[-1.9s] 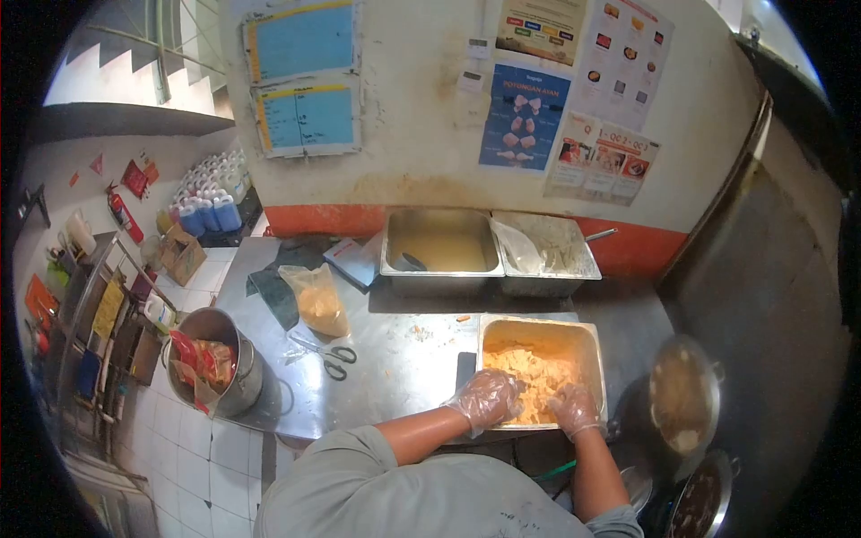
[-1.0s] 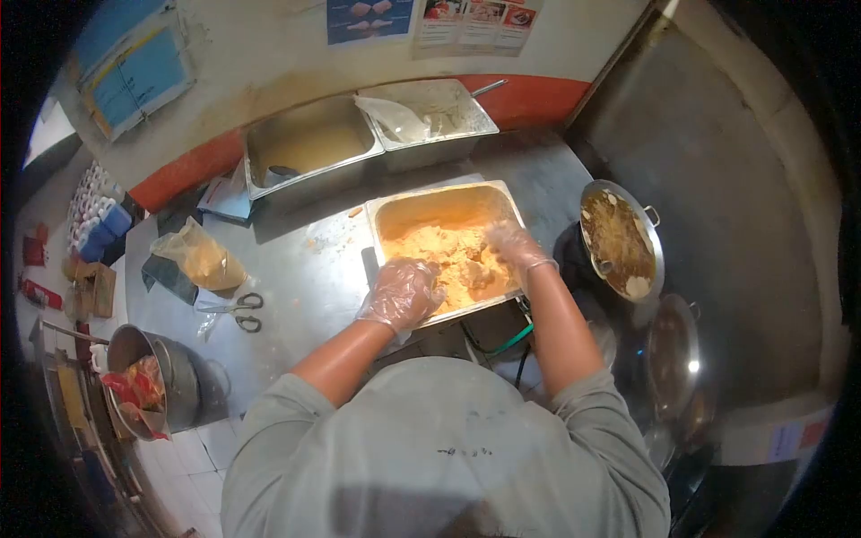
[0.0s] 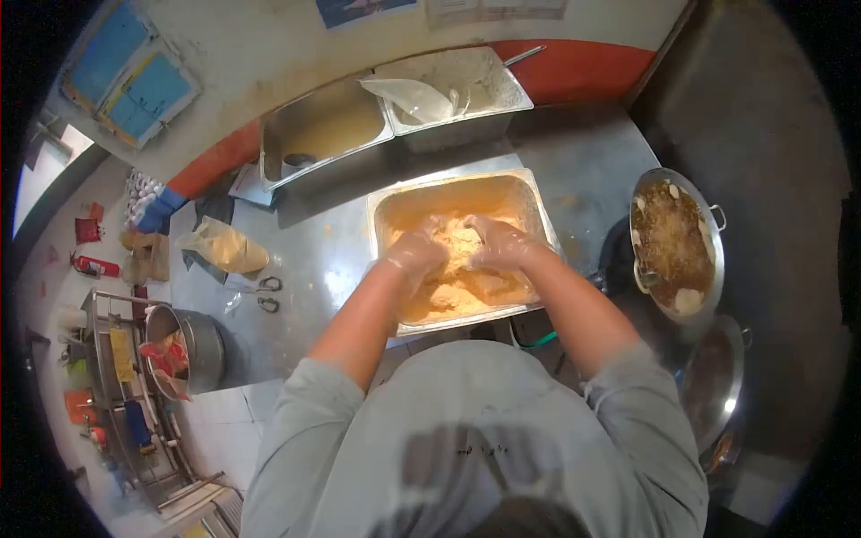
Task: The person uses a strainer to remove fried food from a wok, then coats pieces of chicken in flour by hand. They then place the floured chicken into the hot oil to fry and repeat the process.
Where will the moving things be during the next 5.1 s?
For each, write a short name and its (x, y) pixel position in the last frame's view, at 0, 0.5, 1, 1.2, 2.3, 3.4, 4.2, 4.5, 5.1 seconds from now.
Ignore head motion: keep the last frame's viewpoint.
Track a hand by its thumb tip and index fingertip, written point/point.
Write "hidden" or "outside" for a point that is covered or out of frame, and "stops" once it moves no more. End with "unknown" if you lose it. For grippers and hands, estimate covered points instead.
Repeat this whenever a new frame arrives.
flour-coated chicken piece: (460, 243) (457, 268) (450, 230) (463, 244) (490, 253) (464, 249) (481, 269) (694, 331) (712, 393)
left hand: (461, 254)/(434, 219) (462, 287)/(422, 228) (465, 263)/(426, 212) (457, 267)/(445, 226) (487, 247)/(482, 229) (443, 296)/(441, 280) (437, 297)/(433, 281) (437, 291)/(433, 279) (432, 286)/(428, 269)
right hand: (471, 268)/(471, 232) (470, 301)/(475, 278) (462, 261)/(462, 222) (489, 271)/(482, 246) (508, 271)/(508, 264) (488, 261)/(490, 258) (497, 259)/(503, 253) (710, 334)/(712, 315) (723, 396)/(723, 391)

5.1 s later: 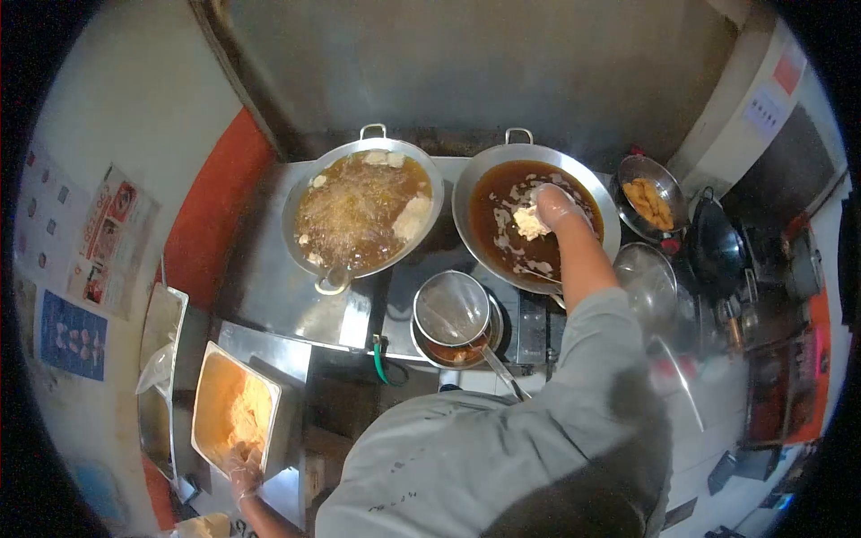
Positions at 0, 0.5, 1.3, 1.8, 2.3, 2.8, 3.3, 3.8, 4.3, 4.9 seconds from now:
flour-coated chicken piece: hidden hidden hidden (243, 415) (233, 422) (225, 418) (235, 420) (220, 400) (426, 236) (521, 217)
left hand: (251, 452)/(243, 445) (262, 448)/(256, 434) (255, 463)/(252, 451) (234, 438)/(229, 424) (228, 435)/(221, 422) (227, 434)/(221, 417) (227, 453)/(212, 438) (234, 452)/(224, 441) (237, 455)/(225, 443) (264, 448)/(257, 441)
right hand: (542, 207)/(538, 202) (395, 233)/(391, 229) (255, 418)/(256, 415) (264, 407)/(266, 405) (242, 414)/(243, 414) (235, 427)/(234, 413) (241, 416)/(241, 410) (228, 399)/(231, 388) (433, 224)/(438, 217) (509, 177)/(515, 172)

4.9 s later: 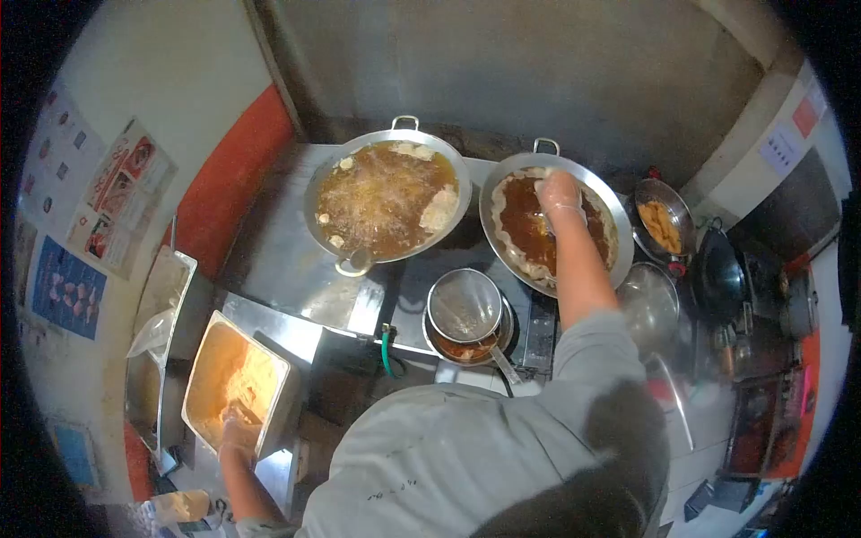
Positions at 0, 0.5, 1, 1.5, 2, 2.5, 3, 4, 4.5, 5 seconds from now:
flour-coated chicken piece: hidden hidden (231, 394) (249, 367) (421, 243) (588, 258) hidden hidden hidden hidden
left hand: (259, 427)/(252, 419) (250, 415)/(238, 401) (227, 429)/(199, 400) (239, 438)/(218, 418) (240, 438)/(221, 414) (245, 426)/(229, 406) (258, 398)/(251, 379) (195, 411)/(193, 398) (213, 425)/(217, 407) (192, 420)/(208, 410)
right hand: (540, 183)/(546, 179) (256, 395)/(243, 380) (241, 398)/(239, 384) (265, 374)/(264, 365) (431, 241)/(437, 238) (593, 239)/(596, 239) (291, 347)/(284, 339) (197, 413)/(201, 406) (223, 399)/(223, 394) (215, 409)/(217, 407)

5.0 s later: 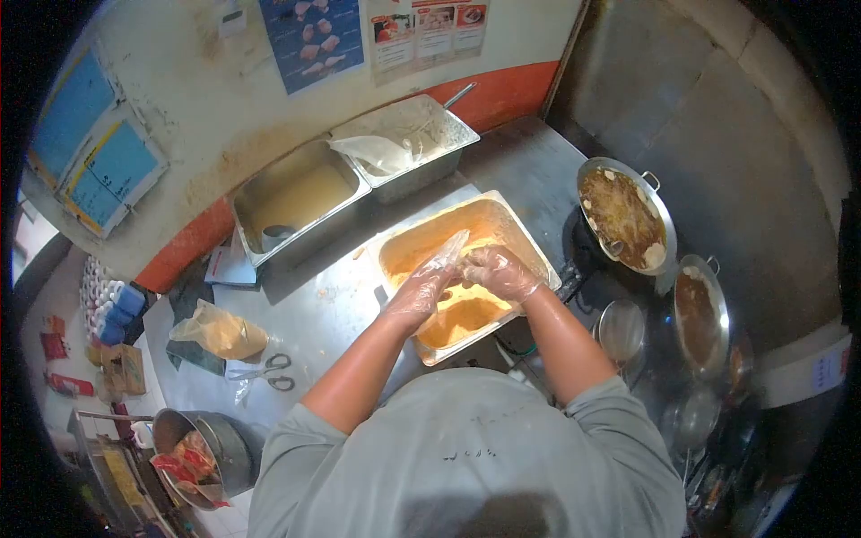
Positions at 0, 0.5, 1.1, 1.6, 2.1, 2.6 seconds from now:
left hand: (451, 264)/(458, 267) (469, 275)/(467, 256) (464, 261)/(463, 237) (453, 271)/(462, 262) (468, 321)/(463, 280) (450, 259)/(437, 243)
right hand: (466, 272)/(460, 270) (471, 253)/(476, 252) (480, 254)/(485, 256) (492, 228)/(484, 228) (494, 225)/(499, 220) (570, 206)/(473, 214)

